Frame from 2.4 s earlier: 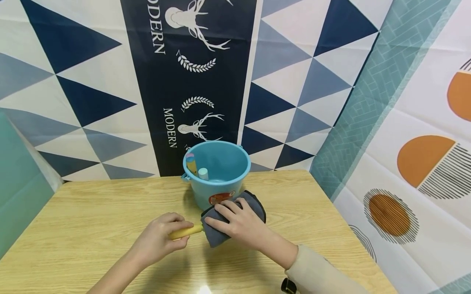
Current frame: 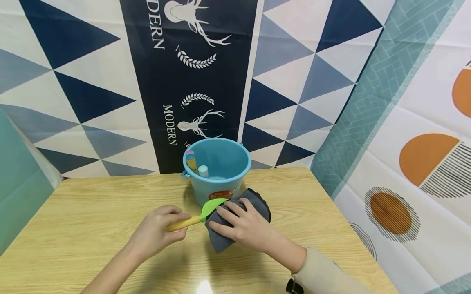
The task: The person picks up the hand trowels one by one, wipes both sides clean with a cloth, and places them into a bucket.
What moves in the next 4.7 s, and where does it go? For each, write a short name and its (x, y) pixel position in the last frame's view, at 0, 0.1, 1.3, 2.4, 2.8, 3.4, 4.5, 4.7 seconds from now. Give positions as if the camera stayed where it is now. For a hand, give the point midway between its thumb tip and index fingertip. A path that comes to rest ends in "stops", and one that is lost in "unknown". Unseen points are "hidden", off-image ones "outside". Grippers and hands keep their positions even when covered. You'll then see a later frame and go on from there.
green trowel with yellow handle: (202, 218) (202, 218) (196, 218) (204, 209) (208, 203) (207, 209) (205, 204) (204, 204)
gray and yellow cloth: (238, 219) (240, 218) (255, 207) (248, 208) (238, 218) (243, 208) (241, 207) (242, 203)
left hand: (196, 224) (195, 224) (188, 226) (196, 220) (201, 215) (200, 219) (197, 216) (197, 216)
right hand: (223, 225) (226, 223) (241, 208) (250, 186) (240, 193) (247, 187) (245, 185) (249, 182)

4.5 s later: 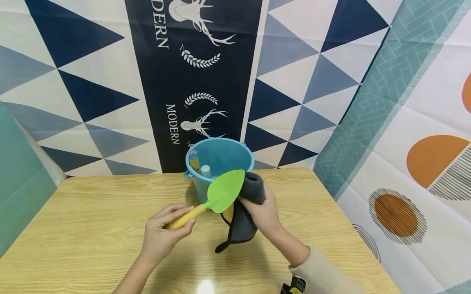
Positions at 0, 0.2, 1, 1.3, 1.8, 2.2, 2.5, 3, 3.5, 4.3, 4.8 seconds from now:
green trowel with yellow handle: (208, 205) (207, 205) (206, 196) (207, 199) (207, 194) (205, 187) (205, 190) (212, 191) (214, 190) (222, 202) (224, 196)
gray and yellow cloth: (244, 208) (246, 204) (238, 212) (247, 198) (239, 204) (228, 217) (238, 204) (237, 202) (227, 218) (245, 203) (234, 213)
left hand: (200, 216) (200, 216) (200, 210) (201, 213) (202, 208) (201, 202) (201, 203) (208, 205) (209, 203) (215, 214) (217, 209)
right hand: (248, 186) (252, 182) (243, 192) (258, 179) (249, 184) (236, 198) (247, 186) (246, 181) (230, 198) (255, 177) (240, 190)

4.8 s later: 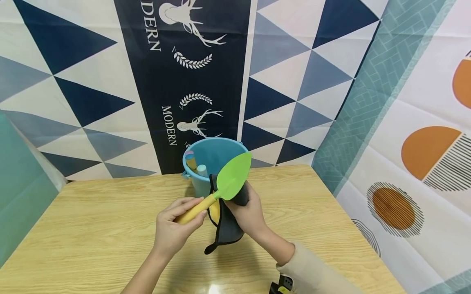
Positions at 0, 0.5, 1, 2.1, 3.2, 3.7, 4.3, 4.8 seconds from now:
green trowel with yellow handle: (218, 194) (208, 185) (207, 174) (215, 165) stops
gray and yellow cloth: (229, 211) (242, 200) (255, 194) (266, 195) (267, 195) (265, 197) (264, 200) (263, 201)
left hand: (212, 207) (201, 201) (201, 185) (210, 171) (223, 170) stops
right hand: (234, 188) (251, 179) (265, 177) (276, 176) (276, 177) (274, 179) (267, 183) (264, 186)

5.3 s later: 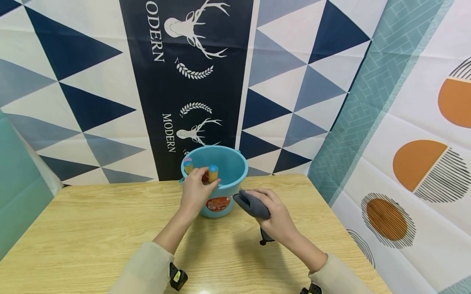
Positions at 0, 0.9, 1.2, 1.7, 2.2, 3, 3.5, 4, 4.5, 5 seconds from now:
gray and yellow cloth: (257, 211) (255, 214) (258, 213) (263, 214) (263, 216) (260, 219) (254, 225) (252, 232) (251, 236) (250, 241)
right hand: (256, 202) (254, 208) (255, 209) (255, 214) (257, 219) (252, 223) (247, 228) (242, 235) (241, 238) (240, 244)

